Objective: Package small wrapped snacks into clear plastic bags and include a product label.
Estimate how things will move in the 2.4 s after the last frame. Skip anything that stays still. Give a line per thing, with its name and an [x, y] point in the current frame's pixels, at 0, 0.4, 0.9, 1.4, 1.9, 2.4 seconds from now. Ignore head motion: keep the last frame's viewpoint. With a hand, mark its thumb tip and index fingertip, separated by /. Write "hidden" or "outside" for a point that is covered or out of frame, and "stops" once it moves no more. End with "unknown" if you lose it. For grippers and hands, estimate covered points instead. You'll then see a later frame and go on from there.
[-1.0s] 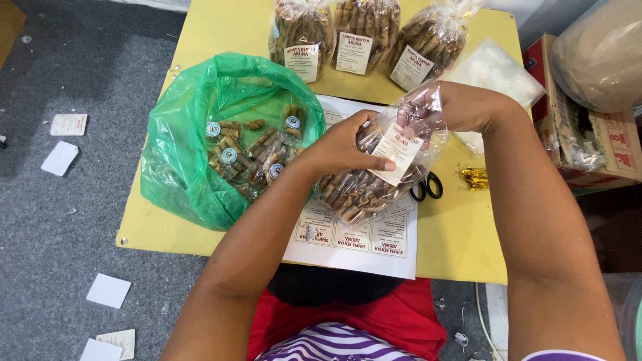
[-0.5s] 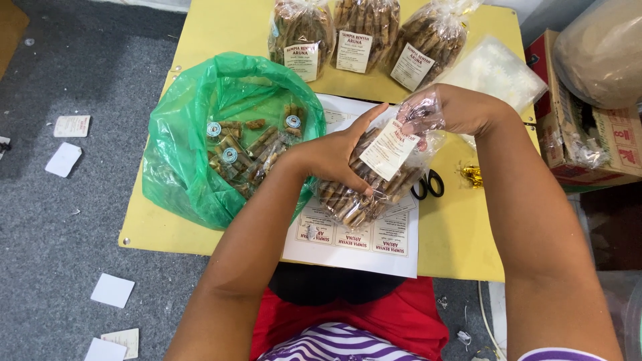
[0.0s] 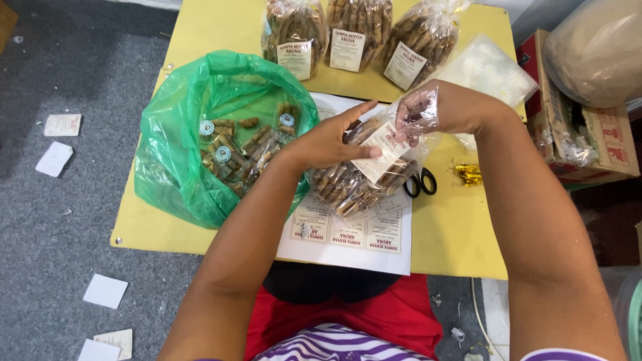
clear plastic bag of snacks: [365, 168] [366, 165] [370, 167] [373, 167] [375, 163] [380, 158]
white product label: [381, 152] [374, 155] [376, 155] [370, 163] [373, 161] [371, 167]
left hand: [378, 155]/[376, 100] [378, 125]/[379, 98] [383, 121]/[379, 97] [382, 119]/[375, 101] [380, 117]/[371, 107] [385, 112]/[375, 99]
right hand: [395, 135]/[395, 134] [394, 136]/[392, 133] [402, 126]/[391, 118] [400, 118]/[379, 113] [398, 112]/[375, 106] [392, 107]/[375, 107]

